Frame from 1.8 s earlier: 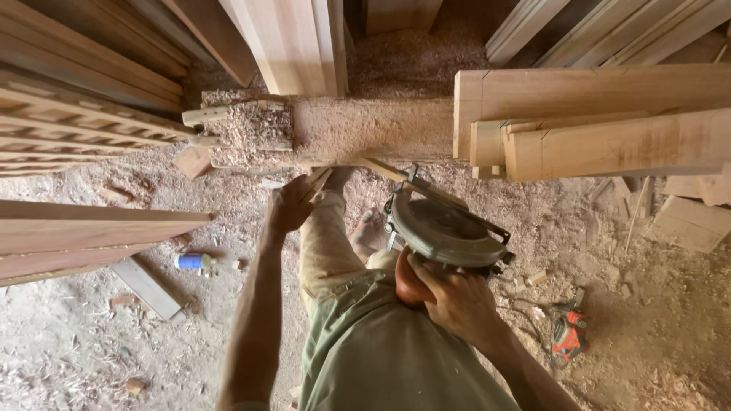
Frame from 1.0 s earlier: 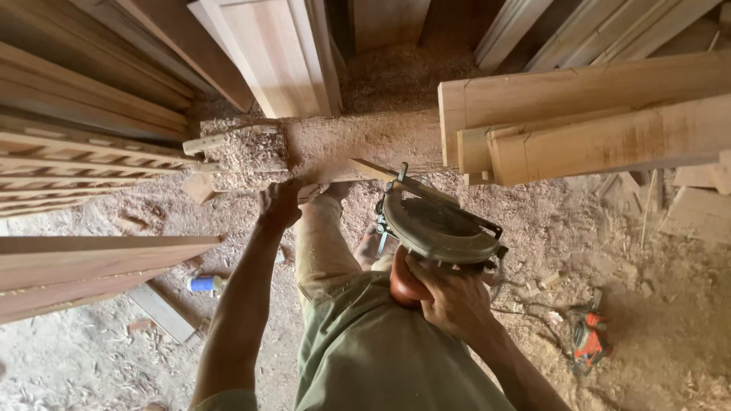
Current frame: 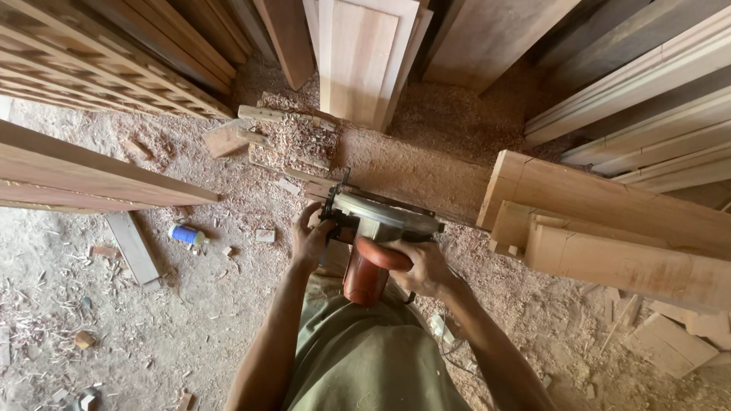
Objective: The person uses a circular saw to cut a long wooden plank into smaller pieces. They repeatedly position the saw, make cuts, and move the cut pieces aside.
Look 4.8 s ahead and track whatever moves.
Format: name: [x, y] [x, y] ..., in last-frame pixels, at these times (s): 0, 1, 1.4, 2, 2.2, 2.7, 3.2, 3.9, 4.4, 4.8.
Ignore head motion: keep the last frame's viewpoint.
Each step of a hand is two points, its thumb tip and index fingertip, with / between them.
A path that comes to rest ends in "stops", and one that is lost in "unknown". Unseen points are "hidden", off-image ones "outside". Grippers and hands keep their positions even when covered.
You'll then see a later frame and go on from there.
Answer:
circular saw with red handle: [377, 234] [366, 231] [361, 227] [351, 224] [347, 223] [324, 216] [374, 204] [492, 291] [484, 299] [471, 310]
short wooden plank with slotted ends: [316, 192] hidden hidden hidden hidden hidden hidden [333, 187] [333, 216] [290, 243]
left hand: [331, 224]/[322, 204] [318, 222]/[314, 206] [312, 220]/[309, 204] [299, 219]/[297, 206] [296, 218]/[293, 202] [273, 212]/[270, 197] [294, 214]/[287, 193] [329, 172]/[345, 174] [315, 208]/[338, 197] [297, 243]/[303, 236]
right hand: [386, 263]/[381, 248] [379, 265]/[382, 255] [373, 257]/[371, 250] [360, 253]/[359, 252] [356, 251]/[354, 249] [328, 247]/[326, 232] [377, 239]/[366, 227] [459, 335]/[456, 305] [457, 341]/[450, 311] [445, 347]/[436, 322]

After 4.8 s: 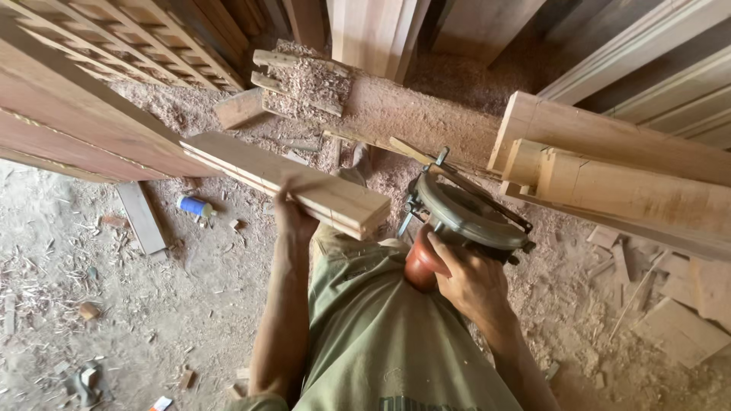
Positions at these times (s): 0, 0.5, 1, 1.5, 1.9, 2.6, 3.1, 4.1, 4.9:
circular saw with red handle: [464, 221] [468, 229] [449, 217] [409, 211] [391, 217] [387, 215] [377, 212] [401, 220] [418, 227]
short wooden plank with slotted ends: [288, 185] [264, 185] [284, 205] [278, 202] [240, 187] [222, 155] [248, 202] [219, 143] [278, 134]
left hand: [294, 182]/[301, 178] [299, 170]/[295, 177] [271, 206]/[285, 196] [263, 200]/[279, 190] [220, 189]/[253, 182] [206, 172]/[244, 168] [231, 185]/[251, 190] [203, 161]/[228, 158] [262, 136]/[258, 116]
right hand: [440, 262]/[430, 233] [440, 270]/[436, 234] [424, 262]/[416, 226] [386, 253]/[379, 218] [374, 260]/[365, 223] [368, 257]/[361, 221] [357, 251]/[351, 213] [371, 255]/[375, 216] [381, 256]/[392, 217]

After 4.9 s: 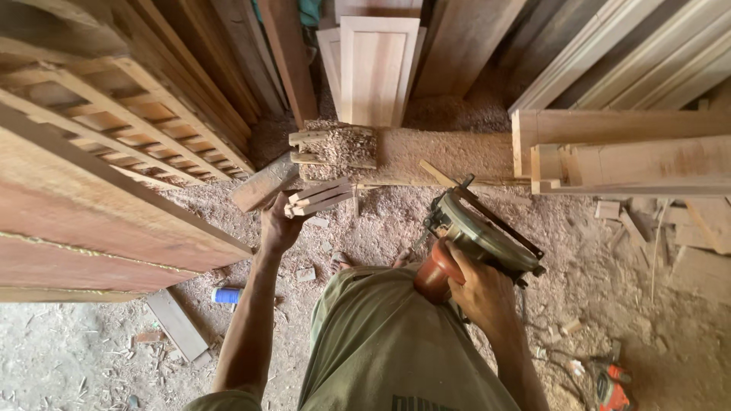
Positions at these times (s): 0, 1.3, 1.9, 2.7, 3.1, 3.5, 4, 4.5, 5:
circular saw with red handle: [477, 242] [489, 241] [508, 247] [523, 254] [530, 253] [535, 262] [537, 255] [498, 233] [499, 236]
short wooden plank with slotted ends: [318, 199] [268, 184] [320, 239] [332, 246] [358, 239] [370, 211] [365, 196] stops
left hand: [303, 204]/[298, 187] [221, 138]/[233, 138] [282, 201]/[283, 200] [316, 223]/[325, 223] [349, 228]/[357, 231] [358, 202]/[363, 206] [347, 188]/[354, 193] [441, 231]/[437, 228] [441, 230]/[430, 231]
right hand: [451, 278]/[451, 240] [464, 279]/[461, 244] [489, 280]/[488, 248] [502, 289]/[500, 253] [509, 291]/[507, 257] [516, 298]/[508, 268] [522, 299]/[514, 271] [510, 256]/[507, 237] [509, 261]/[511, 237]

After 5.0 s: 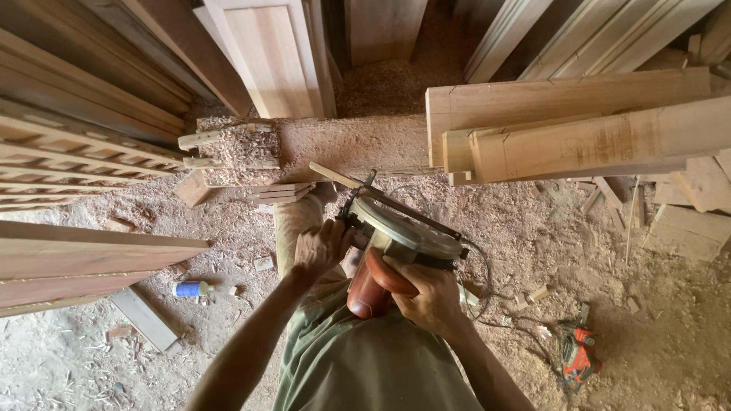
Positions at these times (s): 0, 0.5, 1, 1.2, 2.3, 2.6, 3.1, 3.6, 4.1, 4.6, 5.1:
circular saw with red handle: [400, 241] [398, 238] [392, 235] [392, 236] [396, 235] [390, 233] [340, 220] [320, 218] [310, 220] [307, 222] [294, 224]
left hand: [352, 230]/[340, 231] [337, 236]/[342, 244] [339, 239]/[340, 245] [338, 239]/[339, 245] [348, 234]/[340, 231] [337, 231]/[339, 228] [292, 227]/[263, 212] [274, 232]/[263, 215] [265, 233]/[257, 218] [260, 235]/[254, 222] [247, 238]/[239, 224]
right hand: [390, 281]/[387, 255] [388, 276]/[384, 250] [384, 278]/[377, 251] [384, 281]/[377, 252] [388, 280]/[378, 252] [385, 278]/[376, 249] [340, 255]/[325, 232] [331, 247]/[325, 234] [322, 252]/[316, 240] [329, 257]/[316, 242] [313, 256]/[303, 243]

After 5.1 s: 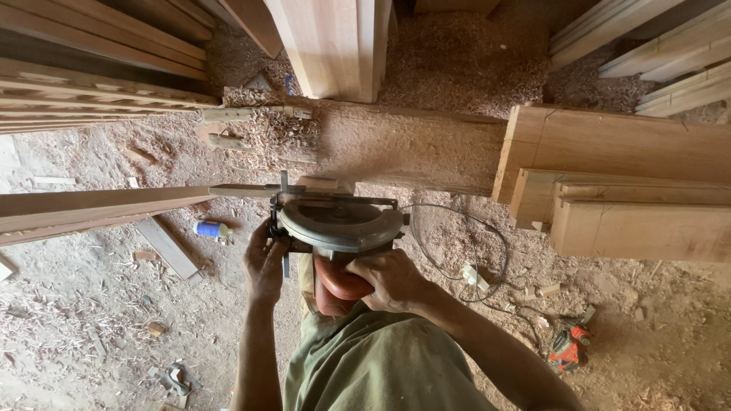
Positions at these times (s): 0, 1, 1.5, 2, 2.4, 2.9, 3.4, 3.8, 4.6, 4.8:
circular saw with red handle: [338, 236] [277, 244] [448, 287] [472, 313] [487, 316] [403, 259] [372, 244] [365, 243] [297, 241] [316, 253]
short wooden plank with slotted ends: [323, 191] [323, 191] [316, 194] [339, 200] [323, 181] [319, 198] stops
left hand: [284, 238]/[274, 218] [221, 251]/[210, 228] [308, 185]/[337, 174] [328, 197]/[335, 194] [301, 165]/[310, 167] [333, 242]/[313, 213] [318, 241]/[312, 218] [312, 242]/[304, 221] [246, 240]/[237, 223] [255, 256]/[244, 239]
right hand: [358, 287]/[350, 271] [272, 292]/[257, 284] [441, 331]/[423, 313] [455, 360]/[443, 340] [469, 366]/[452, 349] [403, 312]/[395, 292] [386, 286]/[384, 273] [381, 289]/[374, 277] [297, 291]/[282, 271] [311, 311]/[302, 305]

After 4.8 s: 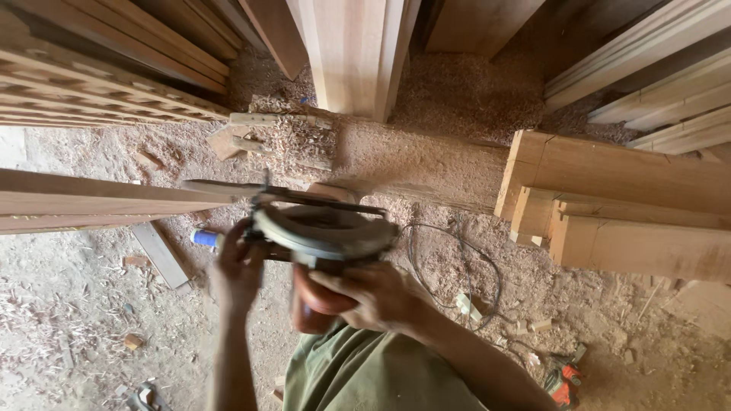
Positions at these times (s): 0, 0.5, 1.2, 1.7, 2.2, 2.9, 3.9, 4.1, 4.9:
circular saw with red handle: [322, 242] [452, 276] [459, 276] [464, 306] [449, 311] [433, 307] [476, 321] [471, 311] [383, 244]
short wooden plank with slotted ends: [329, 192] [329, 192] [329, 192] [323, 195] [258, 249] [154, 340] [333, 197] [333, 200] [319, 203]
left hand: [258, 244]/[250, 228] [404, 243]/[390, 258] [405, 241]/[397, 241] [290, 181]/[324, 168] [247, 250]/[271, 227] [170, 329]/[149, 336] [330, 193]/[331, 184] [325, 191]/[330, 185] [335, 234]/[327, 211]
right hand: [316, 290]/[311, 277] [433, 325]/[424, 301] [438, 335]/[431, 313] [446, 353]/[430, 326] [435, 345]/[427, 322] [425, 342]/[409, 319] [454, 362]/[449, 335] [452, 353]/[448, 328] [400, 286]/[393, 267]

